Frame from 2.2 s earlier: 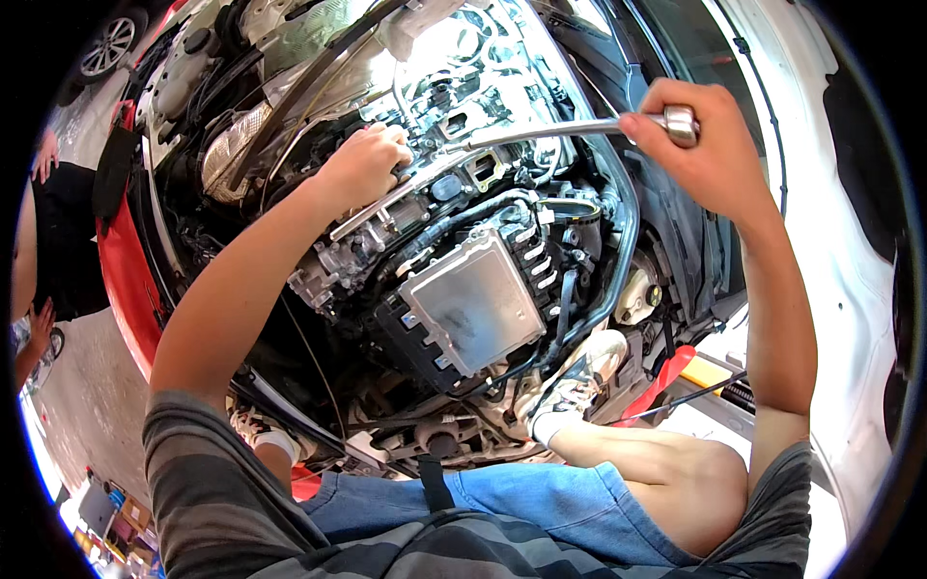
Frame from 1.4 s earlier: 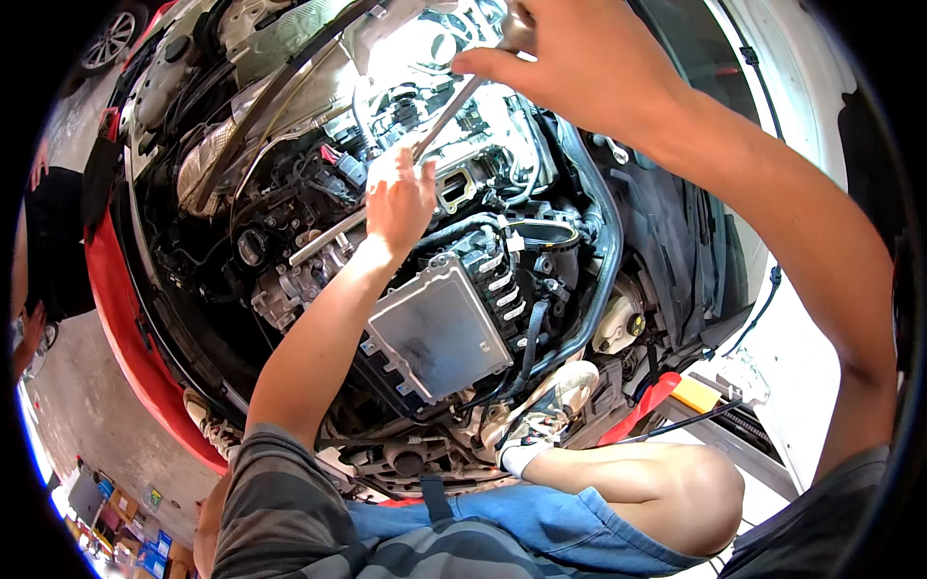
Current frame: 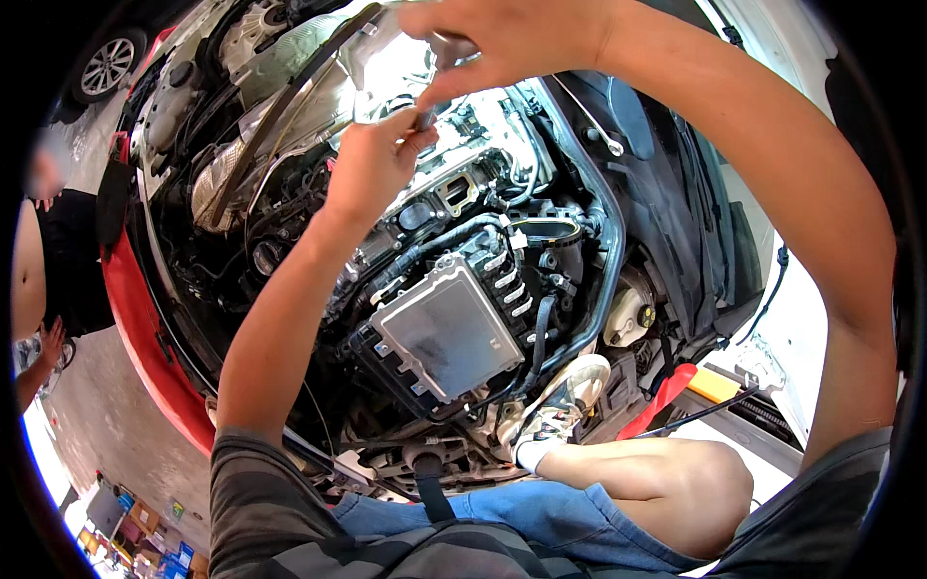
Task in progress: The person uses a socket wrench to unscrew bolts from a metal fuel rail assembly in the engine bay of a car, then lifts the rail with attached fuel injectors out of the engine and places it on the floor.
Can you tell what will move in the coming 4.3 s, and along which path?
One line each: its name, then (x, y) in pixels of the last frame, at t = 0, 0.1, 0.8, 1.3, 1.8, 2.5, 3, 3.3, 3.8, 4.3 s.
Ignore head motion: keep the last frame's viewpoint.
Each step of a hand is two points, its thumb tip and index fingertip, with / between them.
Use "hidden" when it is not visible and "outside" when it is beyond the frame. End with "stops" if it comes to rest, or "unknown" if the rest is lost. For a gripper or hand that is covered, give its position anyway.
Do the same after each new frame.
long chrome socket wrench extension: (433, 96) (443, 113) (415, 109) (443, 111) (519, 82) (520, 88) (518, 78) (486, 75) (501, 86) (505, 91)
left hand: (435, 133)/(431, 122) (456, 142)/(434, 137) (439, 130)/(431, 128) (424, 154)/(429, 142) (429, 194)/(423, 172) (528, 113)/(521, 74) (543, 66)/(536, 85) (500, 58)/(499, 57) (510, 72)/(489, 65) (515, 103)/(504, 81)
right hand: (444, 83)/(470, 32) (462, 94)/(482, 40) (411, 84)/(444, 60) (466, 77)/(484, 54) (579, 55)/(605, 50) (539, 59)/(584, 59) (520, 66)/(539, 30) (479, 4)/(520, 20) (510, 41)/(527, 36) (531, 64)/(540, 27)

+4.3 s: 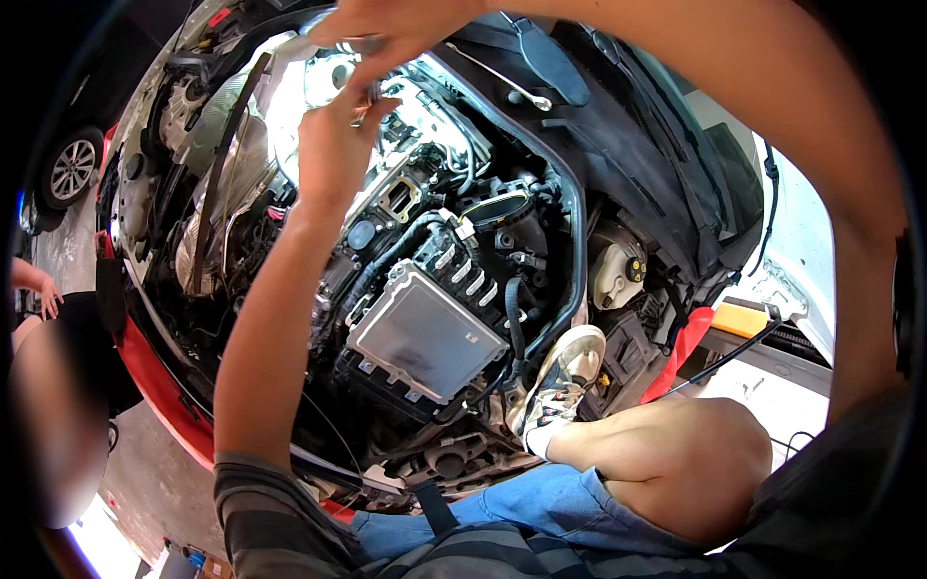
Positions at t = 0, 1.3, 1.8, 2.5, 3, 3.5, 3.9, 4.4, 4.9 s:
long chrome socket wrench extension: (371, 98) (377, 93) (372, 98) (350, 97) (350, 96) (349, 102) (351, 104) (358, 92) (352, 92)
left hand: (393, 104)/(376, 87) (387, 101)/(386, 97) (388, 107)/(370, 100) (380, 101)/(355, 99) (388, 104)/(380, 98) (381, 116)/(371, 108) (376, 129)/(361, 107) (386, 125)/(365, 113) (384, 130)/(377, 127)
right hand: (372, 66)/(374, 23) (366, 41)/(399, 26) (364, 75)/(381, 25) (590, 66)/(587, 66) (591, 135)/(595, 125) (323, 78)/(345, 71) (323, 82)/(327, 93) (323, 86)/(347, 95) (311, 77)/(342, 94)

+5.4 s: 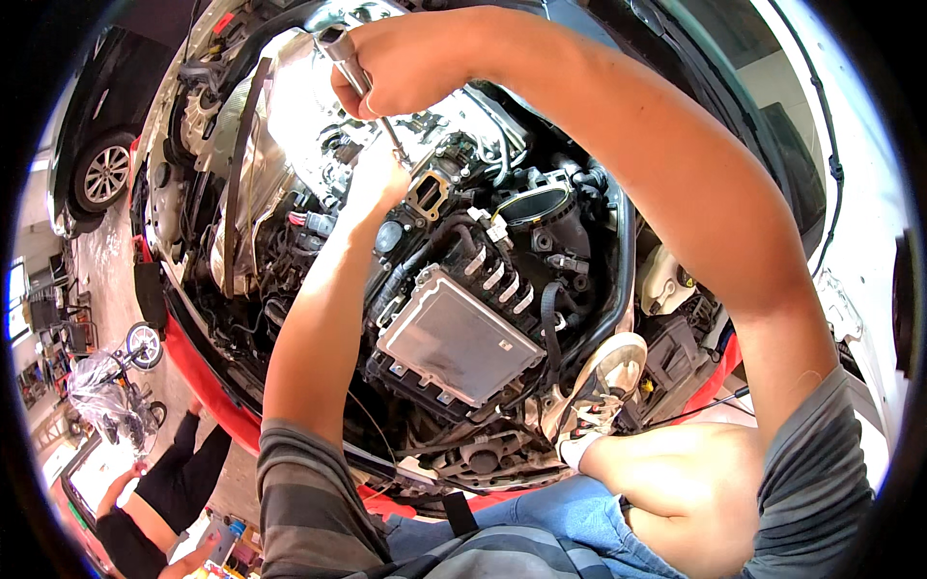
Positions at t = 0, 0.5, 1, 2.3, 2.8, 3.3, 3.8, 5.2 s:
long chrome socket wrench extension: (374, 106) (376, 102) (375, 82) (687, 221) (696, 228) (685, 236) (681, 240) (678, 236)
left hand: (400, 160)/(394, 153) (398, 161)/(388, 149) (406, 152)/(391, 148) (377, 173)/(367, 165) (388, 162)/(376, 162) stops
right hand: (357, 123)/(377, 109) (365, 97)/(363, 101) (380, 57)/(358, 56) (766, 240)/(767, 226) (768, 239)/(766, 224) (762, 239)/(760, 227) (756, 244)/(755, 234) (753, 240)/(752, 228)

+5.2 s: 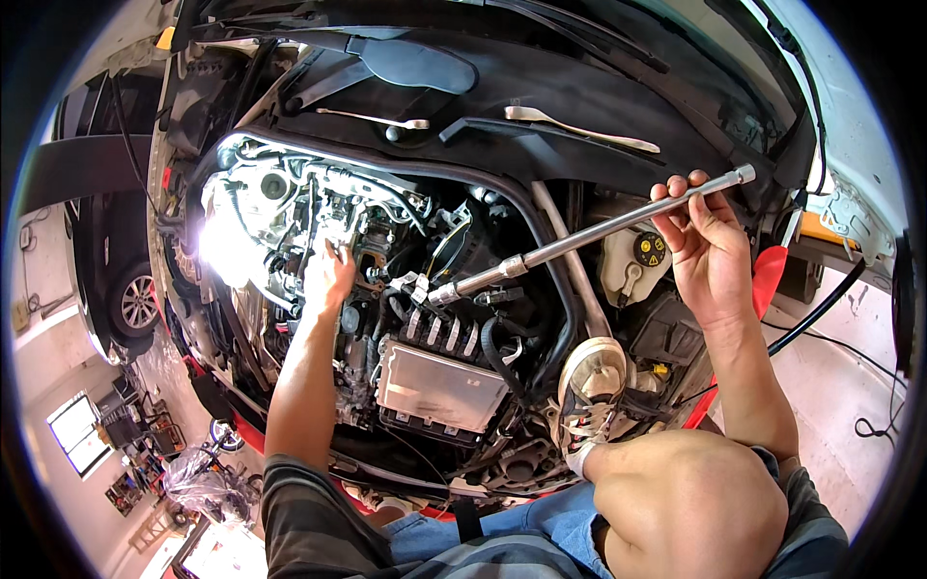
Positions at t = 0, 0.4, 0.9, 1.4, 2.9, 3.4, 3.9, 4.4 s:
long chrome socket wrench extension: (591, 234) (591, 238) (615, 244) (568, 216) (255, 307) (245, 321) (245, 317) (263, 295)
left hand: (340, 243)/(332, 247) (344, 244)/(332, 249) (497, 106)/(484, 109) (471, 252)/(477, 236) (287, 309)/(284, 305) (291, 306)/(291, 300) (295, 298)/(283, 293) (335, 294)/(320, 286)
right hand: (699, 195)/(693, 180) (697, 195)/(691, 181) (706, 202)/(701, 189) (656, 173)/(650, 154) (230, 326)/(233, 309) (229, 344)/(215, 331) (208, 359)/(195, 334) (198, 330)/(193, 309)

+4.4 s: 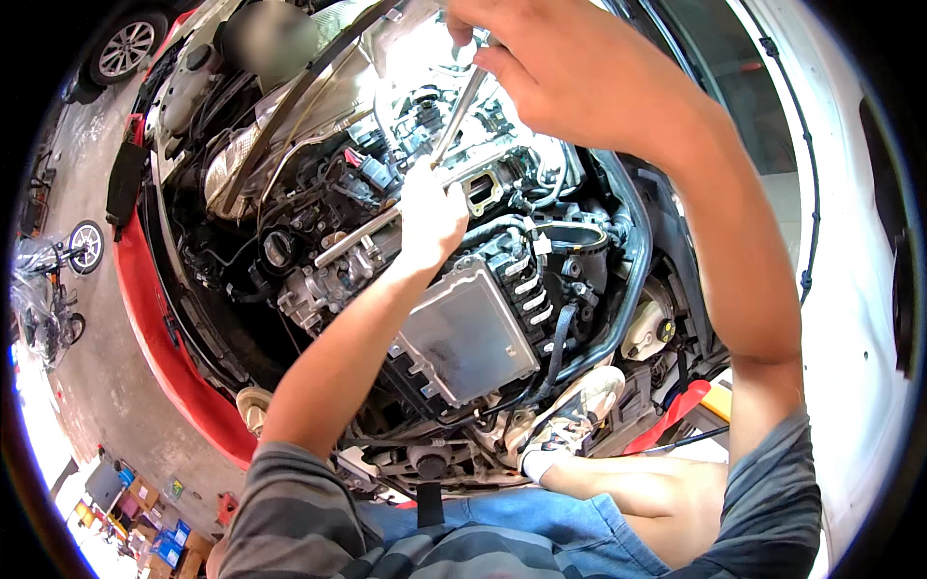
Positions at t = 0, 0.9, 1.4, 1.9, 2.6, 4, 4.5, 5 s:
long chrome socket wrench extension: (461, 110) (480, 122) (488, 117) (451, 103) (470, 91) (481, 111) (500, 129) (591, 104)
left hand: (449, 180)/(434, 160) (442, 171)/(435, 170) (462, 163)/(444, 133) (460, 155)/(448, 135) (457, 145)/(444, 138) (440, 170)/(443, 169) (448, 167)/(448, 164) (449, 172)/(450, 172)
right hand: (513, 54)/(515, 37) (554, 78)/(523, 59) (550, 72)/(521, 54) (414, 62)/(454, 44) (443, 52)/(453, 83) (511, 57)/(485, 85) (574, 47)/(554, 106) (717, 56)/(713, 99)

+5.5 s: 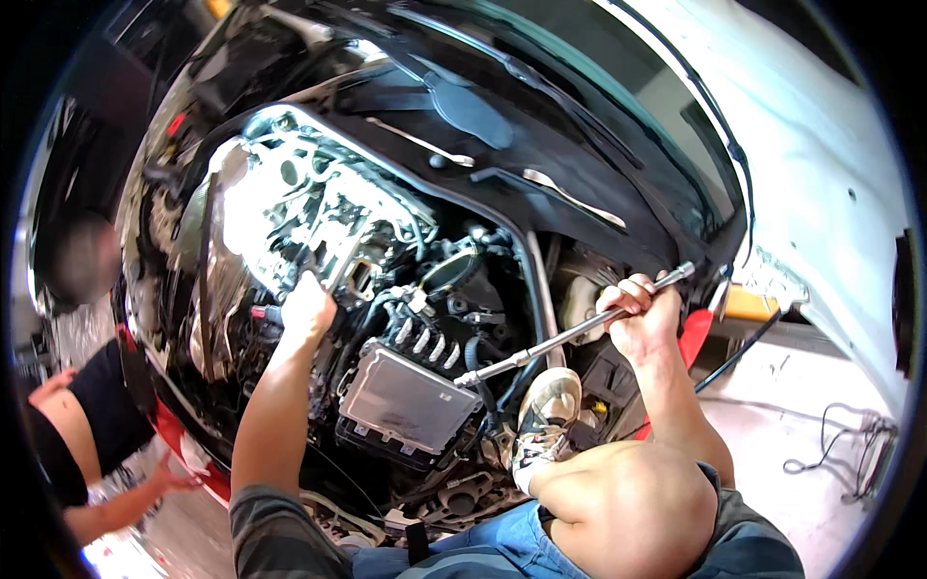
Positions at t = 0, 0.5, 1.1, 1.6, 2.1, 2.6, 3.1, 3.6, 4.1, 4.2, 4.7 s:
long chrome socket wrench extension: (574, 330) (579, 326) (582, 317) (586, 319) (585, 321) (581, 319) (594, 323) (579, 290) (218, 314) (224, 325) (293, 355)
left hand: (316, 289)/(308, 287) (303, 290)/(296, 297) (302, 291)/(296, 300) (308, 293)/(297, 297) (305, 291)/(295, 297) (300, 293)/(293, 297) (483, 187)/(474, 190) (512, 325)/(507, 303) (284, 340)/(283, 335) (293, 345)/(288, 337) (293, 347)/(293, 333)
right hand: (652, 265)/(652, 290) (649, 287)/(650, 301) (650, 282)/(655, 296) (654, 280)/(657, 298) (656, 283)/(659, 299) (655, 280)/(656, 298) (665, 288)/(664, 305) (662, 232)/(656, 263) (133, 344)/(142, 332) (151, 367)/(155, 357) (269, 401)/(246, 393)

